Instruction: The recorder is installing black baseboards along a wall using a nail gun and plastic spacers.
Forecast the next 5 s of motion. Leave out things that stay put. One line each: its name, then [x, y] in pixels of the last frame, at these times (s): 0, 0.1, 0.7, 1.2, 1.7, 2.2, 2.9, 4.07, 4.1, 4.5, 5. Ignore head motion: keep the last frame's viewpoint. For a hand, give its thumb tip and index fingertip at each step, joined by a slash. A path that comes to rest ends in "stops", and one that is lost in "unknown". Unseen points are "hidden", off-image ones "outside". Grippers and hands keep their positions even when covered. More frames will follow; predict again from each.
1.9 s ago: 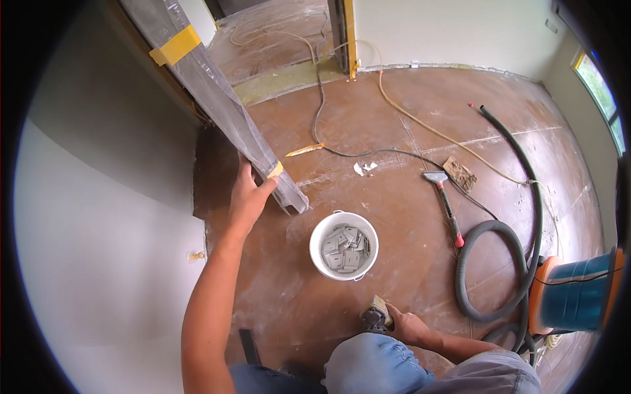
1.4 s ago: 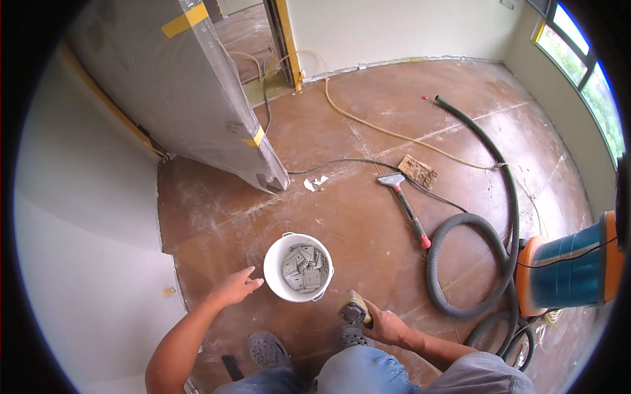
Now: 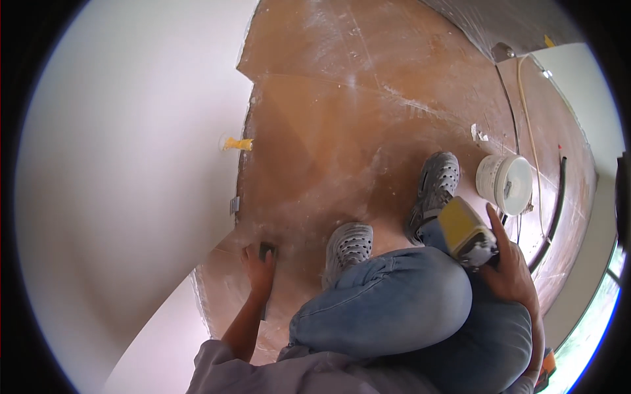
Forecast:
yellow pneumatic nail gun: [467, 234] [447, 206] [386, 76] [396, 79] stops
short black baseboard: [266, 268] [270, 259] [266, 249] [289, 220] [289, 204] [294, 193] [303, 180] [384, 137] [386, 137] [372, 133] [365, 144]
silver mounting clip: hidden hidden hidden hidden hidden hidden hidden [414, 131] [413, 133] [394, 123] [394, 101]
left hand: [270, 253]/[257, 243] [274, 265]/[257, 255] [272, 254]/[260, 253] [290, 227]/[283, 219] [289, 213]/[284, 204] [295, 201]/[290, 189] [307, 182]/[299, 177] [380, 144]/[375, 133] [384, 143]/[379, 132] [371, 133]/[364, 123] [371, 127]/[365, 124]
right hand: [482, 267]/[492, 208] [463, 241]/[469, 182] [402, 103]/[408, 76] [397, 99]/[392, 72] [520, 173]/[518, 168] [503, 211]/[500, 209] [504, 191]/[504, 188] [427, 119]/[427, 122] [421, 121]/[422, 124] [396, 120]/[393, 120] [402, 111]/[389, 95]

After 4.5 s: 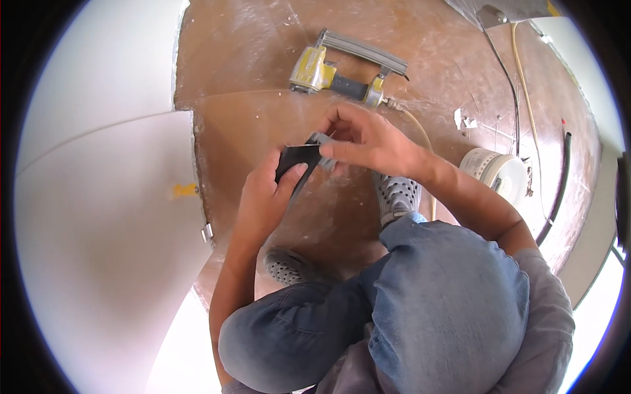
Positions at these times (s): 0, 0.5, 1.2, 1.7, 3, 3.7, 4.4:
short black baseboard: [297, 169] [285, 191] [297, 170] [293, 174] [241, 190] [206, 210] [199, 177]
silver mounting clip: [322, 150] [314, 126] [304, 144] [300, 149] [247, 141] [198, 163] [194, 124]
left hand: [298, 166]/[292, 151] [292, 163]/[290, 155] [298, 170]/[287, 150] [296, 174]/[287, 160] [247, 212]/[240, 206] [215, 227]/[208, 228] [206, 199]/[200, 197]
right hand: [324, 147]/[322, 144] [326, 138]/[308, 117] [297, 146]/[305, 143] [290, 143]/[306, 148] [246, 160]/[239, 151] [217, 179]/[203, 167] [213, 155]/[197, 141]

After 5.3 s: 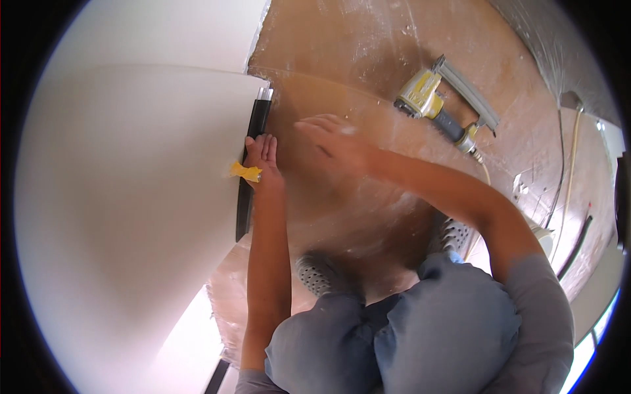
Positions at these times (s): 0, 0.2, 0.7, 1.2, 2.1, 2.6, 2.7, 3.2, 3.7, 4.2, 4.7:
yellow pneumatic nail gun: [444, 104] [444, 104] [444, 104] [444, 104] [432, 91] [324, 106] [317, 106] [308, 105] [307, 102] [308, 107] [306, 112]
left hand: [246, 138]/[256, 136] [246, 138]/[255, 134] [250, 136]/[258, 133] [248, 140]/[256, 138] [244, 121]/[259, 124] [239, 128]/[256, 129] [239, 128]/[257, 128] [239, 130]/[258, 129] [240, 129]/[257, 128] [241, 130]/[260, 127] [242, 129]/[265, 126]
right hand: [321, 148]/[300, 124] [431, 142]/[429, 111] [297, 115]/[282, 88] [286, 119]/[272, 89] [426, 119]/[437, 76] [339, 136]/[315, 98] [332, 140]/[308, 101] [329, 139]/[303, 101] [329, 138]/[301, 103] [325, 148]/[300, 107] [318, 128]/[302, 107]

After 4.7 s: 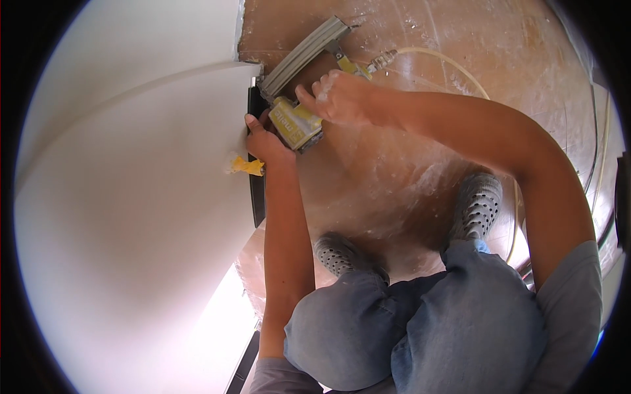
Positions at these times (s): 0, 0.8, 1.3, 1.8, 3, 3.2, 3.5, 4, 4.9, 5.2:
yellow pneumatic nail gun: [306, 91] [303, 95] [304, 93] [420, 114] [397, 95] [397, 95] [391, 101] [322, 88] [311, 94] [311, 92]
short black baseboard: [255, 156] [254, 155] [257, 153] [255, 158] [263, 175] [265, 195] [272, 164] stops
left hand: [245, 118]/[270, 109] [244, 117]/[269, 112] [246, 116]/[270, 113] [244, 116]/[269, 113] [270, 209]/[261, 212] [277, 222]/[272, 226] [290, 219]/[285, 220] [311, 153]/[326, 143] [289, 148]/[299, 138] [290, 148]/[297, 138]
right hand: [323, 106]/[301, 87] [320, 109]/[295, 91] [321, 108]/[297, 90] [435, 136]/[411, 105] [282, 119]/[270, 102] [318, 135]/[296, 106] [415, 118]/[388, 85] [320, 101]/[321, 101] [311, 98]/[311, 99] [311, 100]/[308, 100]

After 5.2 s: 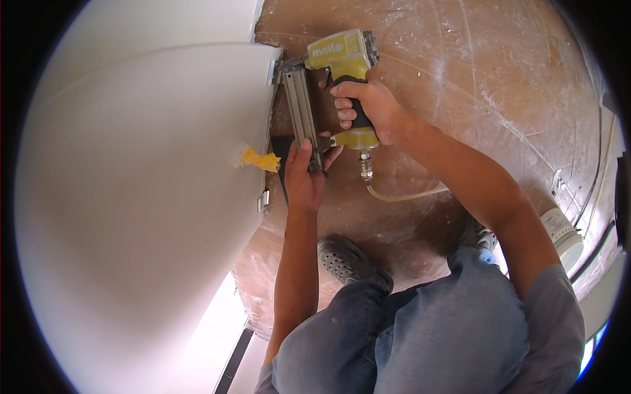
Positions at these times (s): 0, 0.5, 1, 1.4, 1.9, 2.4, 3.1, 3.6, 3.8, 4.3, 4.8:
yellow pneumatic nail gun: [335, 84] [329, 85] [327, 90] [328, 91] [328, 92] [327, 93] [431, 121] [567, 84] [541, 54] [519, 63] [549, 76]
short black baseboard: [282, 172] [282, 172] [282, 172] [282, 172] [282, 172] [282, 172] [287, 181] [310, 176] [338, 147] [318, 93] [356, 130]
left hand: [305, 143]/[313, 133] [298, 143]/[308, 135] [299, 151]/[307, 141] [297, 151]/[305, 140] [298, 152]/[305, 141] [296, 152]/[304, 140] [295, 198]/[273, 199] [311, 189]/[298, 183] [330, 137]/[322, 130] [296, 83]/[261, 79] [359, 128]/[348, 141]
right hand: [336, 92]/[331, 92] [326, 94]/[331, 104] [330, 100]/[320, 98] [329, 100]/[321, 99] [330, 103]/[324, 103] [327, 104]/[323, 105] [417, 114]/[407, 112] [536, 77]/[532, 71] [522, 61]/[536, 25] [502, 85]/[509, 42] [572, 192]/[577, 183]

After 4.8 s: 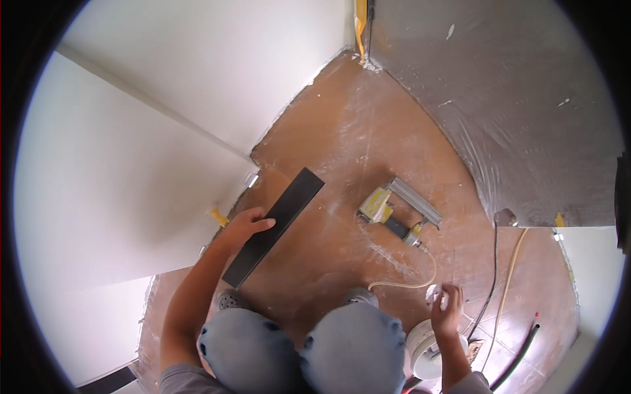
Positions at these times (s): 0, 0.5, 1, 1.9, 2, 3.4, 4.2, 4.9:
short black baseboard: [274, 227] [309, 233] [352, 236] [349, 234] [349, 230] [337, 206] [347, 208] [341, 203]
silver mounting clip: hidden hidden hidden hidden hidden [407, 187] [382, 175] [372, 169]
left hand: [272, 221]/[266, 227] [324, 232]/[326, 213] [360, 238]/[370, 227] [357, 227]/[362, 227] [355, 225]/[361, 226] [341, 200]/[344, 193] [352, 199]/[350, 196] [348, 195]/[346, 192]
right hand: [441, 296]/[444, 287] [419, 335]/[420, 331] [423, 334]/[424, 331] [427, 333]/[428, 331] [427, 334]/[428, 332] [414, 187]/[414, 186] [392, 176]/[397, 173] [380, 174]/[381, 167]

